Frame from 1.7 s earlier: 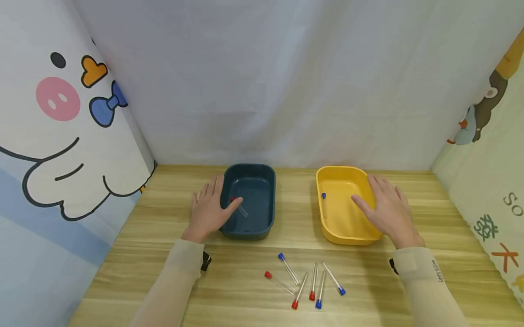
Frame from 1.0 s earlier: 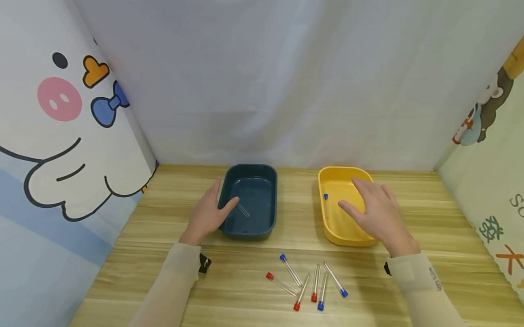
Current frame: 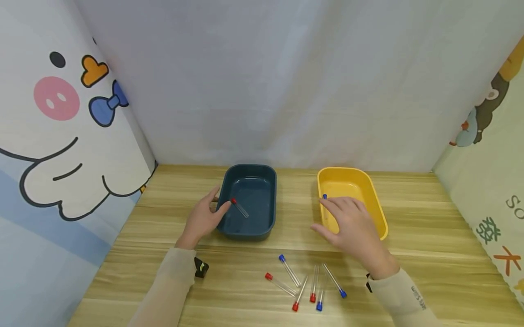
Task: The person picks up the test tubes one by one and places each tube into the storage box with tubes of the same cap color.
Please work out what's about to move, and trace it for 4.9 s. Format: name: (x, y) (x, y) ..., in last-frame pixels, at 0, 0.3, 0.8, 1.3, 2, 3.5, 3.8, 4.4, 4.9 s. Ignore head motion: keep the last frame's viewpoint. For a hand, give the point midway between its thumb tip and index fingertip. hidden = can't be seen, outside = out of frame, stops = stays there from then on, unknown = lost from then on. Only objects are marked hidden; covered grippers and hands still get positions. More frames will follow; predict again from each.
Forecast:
clear test tube with red cap: (280, 284) (280, 284) (280, 284) (280, 284) (280, 284) (280, 284) (280, 284) (277, 282) (278, 266)
right hand: (311, 210) (303, 216) (296, 223) (287, 233) (280, 242) (265, 270) (265, 271) (266, 274) (268, 259)

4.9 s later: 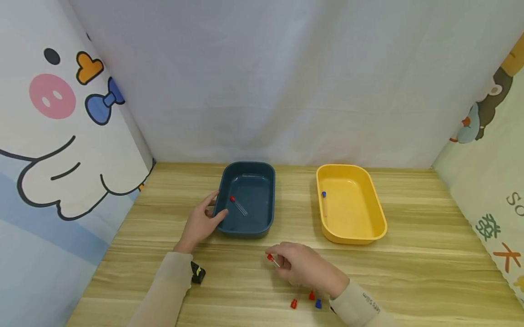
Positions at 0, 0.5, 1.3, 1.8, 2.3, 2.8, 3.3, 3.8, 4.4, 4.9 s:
clear test tube with red cap: (278, 264) (279, 256) (277, 230) (273, 209) (263, 199) (257, 198) (250, 195) (249, 202) stops
right hand: (268, 257) (268, 246) (267, 219) (265, 197) (256, 188) (250, 186) (245, 184) (244, 191) stops

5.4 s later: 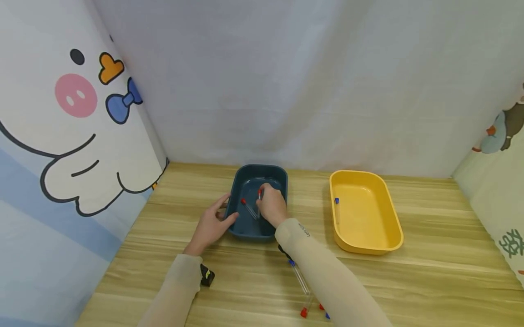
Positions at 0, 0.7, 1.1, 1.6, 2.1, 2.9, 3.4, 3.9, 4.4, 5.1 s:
clear test tube with red cap: (260, 203) (256, 208) (252, 211) stops
right hand: (256, 193) (251, 199) (250, 200) (248, 201) (248, 198) (257, 186) (267, 185) (280, 190) (293, 201) (305, 226)

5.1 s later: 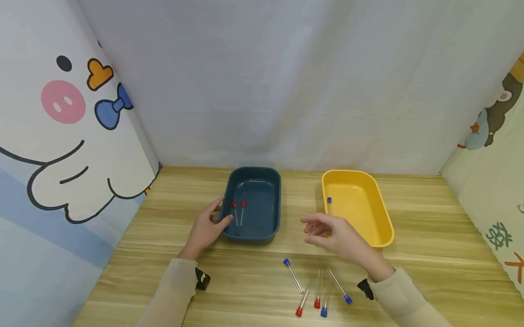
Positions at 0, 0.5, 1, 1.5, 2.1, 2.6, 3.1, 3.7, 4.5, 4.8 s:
clear test tube with red cap: (305, 298) (305, 298) (305, 298) (305, 298) (305, 298) (304, 298) (304, 297) (304, 293) (305, 257) (303, 248)
right hand: (297, 226) (302, 250) (302, 270) (303, 276) (300, 280) (300, 279) (301, 282) (301, 279) (307, 247) (307, 240)

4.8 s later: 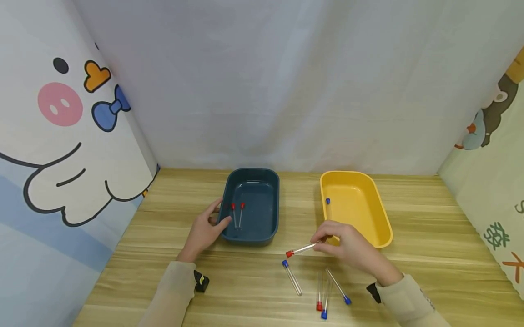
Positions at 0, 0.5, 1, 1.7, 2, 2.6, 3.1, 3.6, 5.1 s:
clear test tube with red cap: (302, 249) (297, 235) (290, 219) (289, 207) (284, 202) (268, 198) (256, 209) (254, 210) (254, 222)
right hand: (306, 241) (303, 231) (292, 219) (288, 207) (284, 204) (268, 200) (258, 209) (255, 210) (253, 216)

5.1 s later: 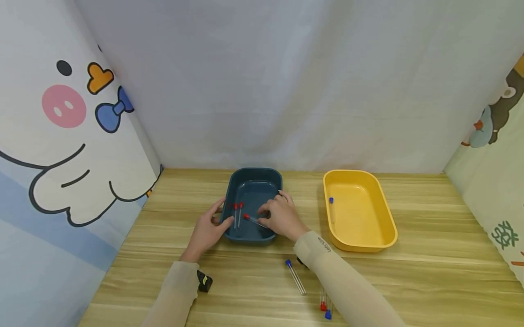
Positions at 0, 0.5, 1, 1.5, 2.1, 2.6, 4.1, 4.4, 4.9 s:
right hand: (255, 215) (255, 213) (252, 212) (252, 209) (268, 203) (282, 202) (308, 246) (308, 259) (310, 275)

